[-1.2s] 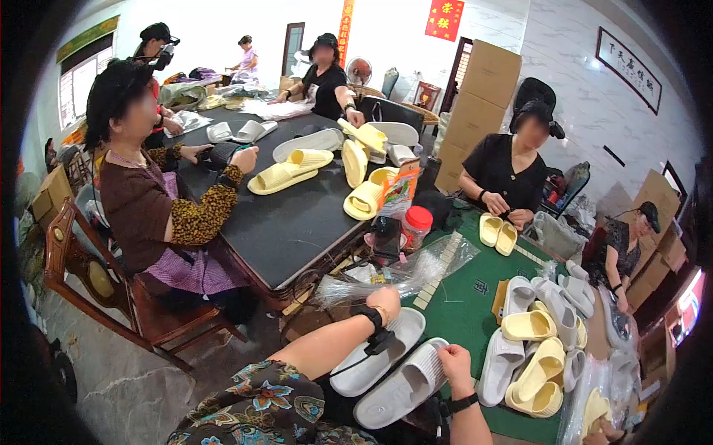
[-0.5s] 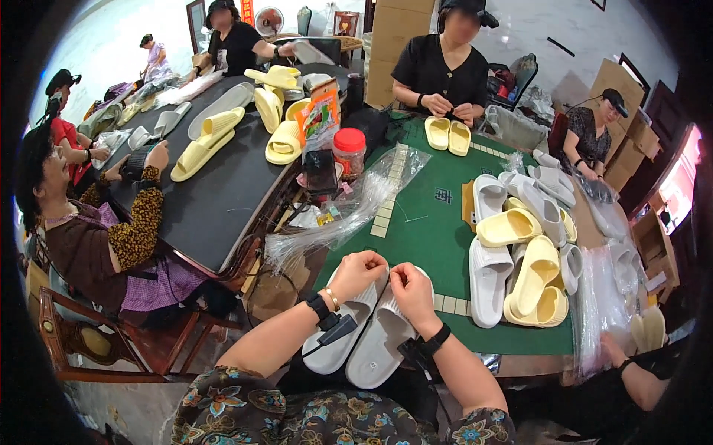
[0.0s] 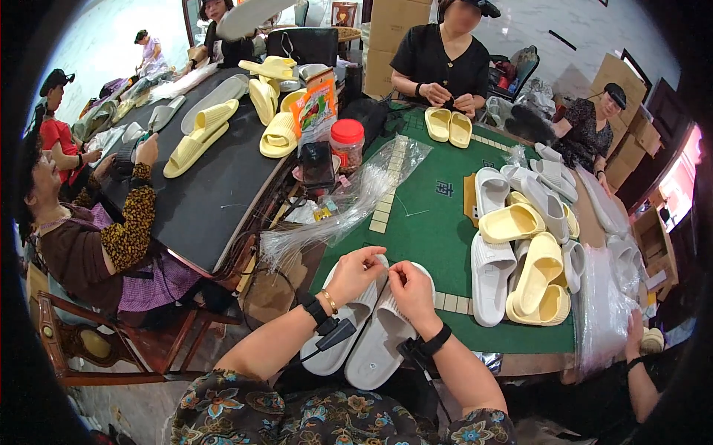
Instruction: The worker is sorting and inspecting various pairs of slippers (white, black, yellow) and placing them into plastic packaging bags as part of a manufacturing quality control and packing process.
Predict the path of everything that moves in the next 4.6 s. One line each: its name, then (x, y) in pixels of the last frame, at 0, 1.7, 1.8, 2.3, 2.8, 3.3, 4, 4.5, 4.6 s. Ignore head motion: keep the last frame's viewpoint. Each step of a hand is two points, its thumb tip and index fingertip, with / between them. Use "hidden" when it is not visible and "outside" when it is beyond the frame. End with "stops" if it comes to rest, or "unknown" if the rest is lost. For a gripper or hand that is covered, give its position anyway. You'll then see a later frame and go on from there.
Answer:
light gray slipper (left foot): (341, 320) (341, 320) (341, 320) (341, 320) (341, 320) (347, 313) (576, 264) stops
light gray slipper (right foot): (385, 332) (385, 332) (385, 332) (385, 332) (385, 332) (409, 320) hidden hidden hidden
black slipper (left foot): hidden (222, 149) (222, 149) (222, 149) (222, 149) (220, 147) (361, 268) (405, 326) (413, 314)
black slipper (right foot): hidden (222, 139) (222, 139) (222, 139) (222, 139) (222, 140) (364, 253) (419, 310) (428, 301)
left hand: (381, 265)/(381, 258) (383, 266)/(386, 263) (383, 268)/(385, 265) (389, 271)/(387, 267) (381, 261)/(377, 251) (238, 161)/(225, 142) (339, 321)/(339, 277) (351, 361)/(370, 341) (355, 351)/(367, 316)
right hand: (392, 272)/(395, 271) (392, 272)/(395, 271) (392, 273)/(395, 272) (396, 273)/(397, 273) (401, 275)/(404, 269) (442, 301)/(441, 277) (475, 268)/(486, 242) (468, 266)/(453, 270) (480, 266)/(467, 267)

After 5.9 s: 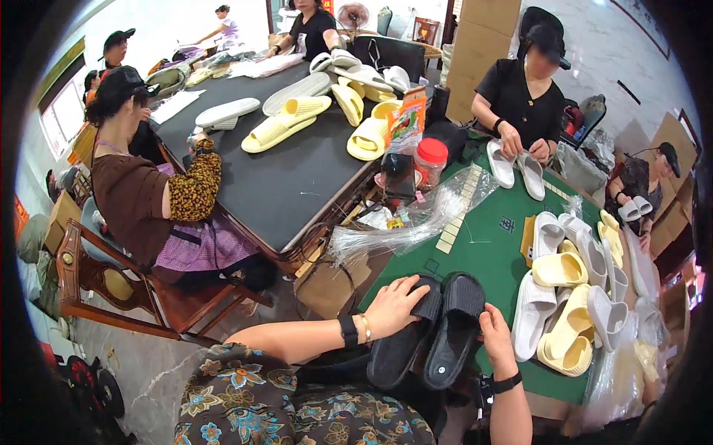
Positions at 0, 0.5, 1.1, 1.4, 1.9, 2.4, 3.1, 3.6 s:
thin clear plastic tie: hidden hidden (412, 233) (456, 295) (459, 275) (408, 227) (470, 298) (490, 317)
left hand: (414, 326)/(426, 286) (357, 229)/(356, 224) (401, 257)/(398, 249) (436, 312)/(438, 304) (434, 303)/(441, 287) (387, 245)/(406, 225) (451, 293)/(463, 286) (427, 276)/(416, 243)
right hand: (483, 314)/(483, 307) (496, 321)/(490, 320) (485, 311)/(487, 290) (429, 317)/(428, 300) (430, 284)/(432, 274) (462, 265)/(462, 251) (464, 309)/(462, 293) (517, 328)/(507, 336)

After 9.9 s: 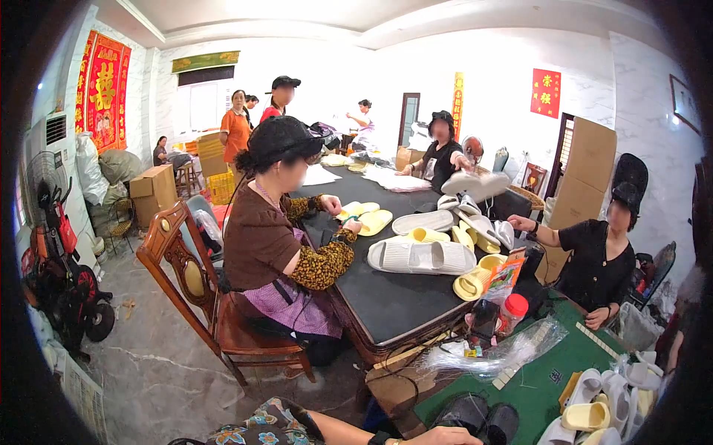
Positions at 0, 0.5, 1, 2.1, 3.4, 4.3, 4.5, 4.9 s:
black slipper (right foot): (499, 425) (499, 425) (499, 425) (501, 432) (494, 437) outside stops
thin clear plastic tie: hidden (474, 434) outside (466, 413) (498, 401) (507, 408) (505, 406) (499, 405)
left hand: outside/(482, 444) (471, 428)/(471, 433) outside (450, 397)/(441, 398) (492, 400)/(488, 399) (503, 408)/(505, 408) (503, 403)/(506, 401) (498, 397)/(499, 401)
right hand: outside outside outside outside/(479, 441) outside/(484, 431) (503, 413)/(507, 406) (502, 410)/(500, 406) (500, 413)/(500, 409)

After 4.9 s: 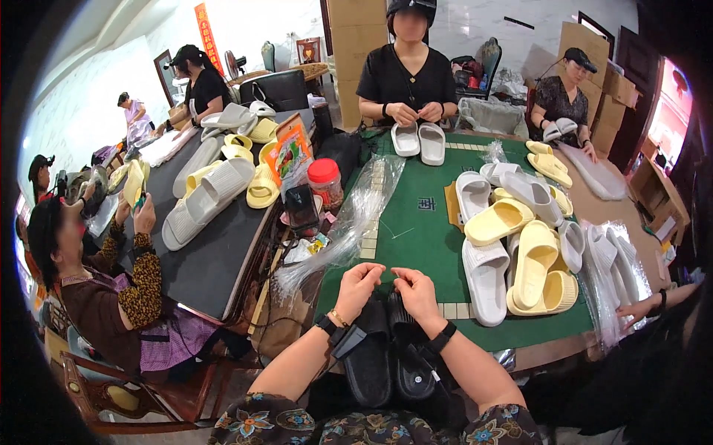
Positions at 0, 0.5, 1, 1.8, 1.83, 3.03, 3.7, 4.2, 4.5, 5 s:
black slipper (left foot): (367, 352) (367, 352) (367, 352) (367, 352) (367, 352) (367, 352) (367, 352) (367, 352) (360, 345) (469, 263)
black slipper (right foot): (412, 349) (412, 349) (412, 349) hidden hidden hidden hidden (408, 329) (407, 315) (516, 260)
left hand: (378, 268)/(384, 270) (381, 275)/(386, 282) (374, 276)/(375, 282) (408, 267)/(404, 268) (406, 270)/(402, 269) (397, 281)/(394, 281) (381, 278)/(376, 270) (211, 230)/(198, 227) (198, 228)/(187, 234) (183, 232)/(183, 240)
right hand: (397, 279)/(394, 275) (394, 283)/(394, 282) (382, 278)/(382, 277) (406, 266)/(409, 265) (405, 265)/(407, 263) (401, 277)/(401, 273) (421, 273)/(419, 263) (401, 344)/(415, 337) (388, 340)/(415, 337) (494, 260)/(508, 271)

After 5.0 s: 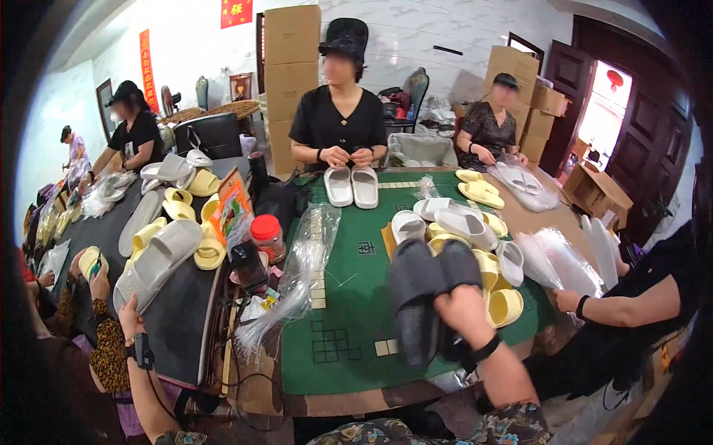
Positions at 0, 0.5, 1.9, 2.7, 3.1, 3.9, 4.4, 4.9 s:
black slipper (left foot): (414, 300) (446, 258) stops
black slipper (right foot): (459, 291) (487, 262) stops
white ribbed slipper (left foot): (158, 267) (264, 354) (311, 384) (328, 369) (325, 374) stops
white ribbed slipper (right foot): (156, 260) (263, 342) (408, 325) (372, 360) (366, 362) (366, 361) (365, 352) (360, 363)
thin clear plastic tie: hidden hidden hidden hidden hidden (204, 282) (130, 316) (341, 343)
left hand: (133, 293)/(134, 301) (217, 344)/(215, 334) (294, 341)/(290, 326) (297, 346)/(290, 334) (291, 321)/(288, 319) (209, 271)/(212, 276) (151, 266)/(155, 261) (335, 352)/(333, 346)
right hand: (438, 294)/(452, 301) (382, 332)/(375, 305) (422, 321)/(421, 305) (399, 360)/(397, 338) (393, 369)/(393, 352) (394, 363)/(393, 352) (394, 348)/(394, 337) (352, 351)/(342, 338)

